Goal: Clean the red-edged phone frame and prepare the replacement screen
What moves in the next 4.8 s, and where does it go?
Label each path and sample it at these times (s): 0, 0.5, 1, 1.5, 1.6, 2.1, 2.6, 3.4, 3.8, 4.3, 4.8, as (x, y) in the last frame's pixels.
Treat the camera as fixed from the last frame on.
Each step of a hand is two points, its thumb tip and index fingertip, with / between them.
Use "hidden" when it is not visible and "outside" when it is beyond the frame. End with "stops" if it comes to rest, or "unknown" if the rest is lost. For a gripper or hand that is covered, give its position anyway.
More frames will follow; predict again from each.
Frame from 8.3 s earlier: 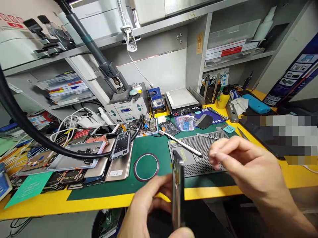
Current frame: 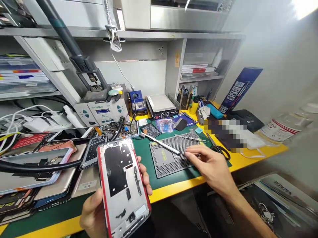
red-edged phone frame: (124, 185) (138, 177) (144, 172) (168, 155) (169, 156) (171, 158) (168, 163) (162, 169) (159, 164) (153, 160) (153, 159)
white-handled cleaning brush: (161, 143) (162, 137) (156, 134) stops
tiny phone part: hidden hidden hidden hidden hidden hidden hidden hidden hidden (183, 181) (176, 185)
left hand: (99, 191)/(130, 159) (121, 169)/(146, 152) (134, 163)/(154, 155) (167, 167)/(155, 135) (168, 167)/(156, 136) (172, 168)/(152, 143) (146, 155)/(150, 149) (146, 170)/(176, 168) (143, 168)/(169, 162) (140, 164)/(163, 157) (140, 164)/(161, 156)
right hand: (186, 153)/(184, 154) (181, 138)/(180, 141) (178, 149)/(177, 150) (193, 158)/(190, 154) (191, 162)/(188, 158) (181, 166)/(178, 169) (180, 155)/(182, 162) (176, 157)/(175, 161) (184, 157)/(180, 152) (183, 181)/(182, 186) (175, 184)/(171, 187)

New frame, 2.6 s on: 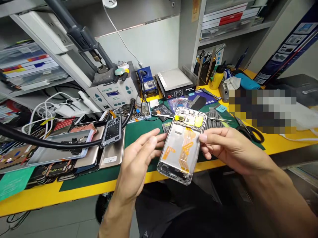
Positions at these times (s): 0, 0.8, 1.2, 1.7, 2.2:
red-edged phone frame: (182, 145) (175, 150) (172, 146) (165, 141) (165, 140)
tiny phone part: hidden hidden hidden (199, 164) (191, 167)
left hand: (157, 136)/(162, 130) (157, 151)/(192, 150) (154, 149)/(183, 143) (151, 144)/(176, 138) (151, 145)/(174, 137)
right hand: (197, 136)/(199, 143) (191, 139)/(190, 142) (202, 139)/(196, 133) (200, 164)/(198, 169) (190, 166)/(186, 168)

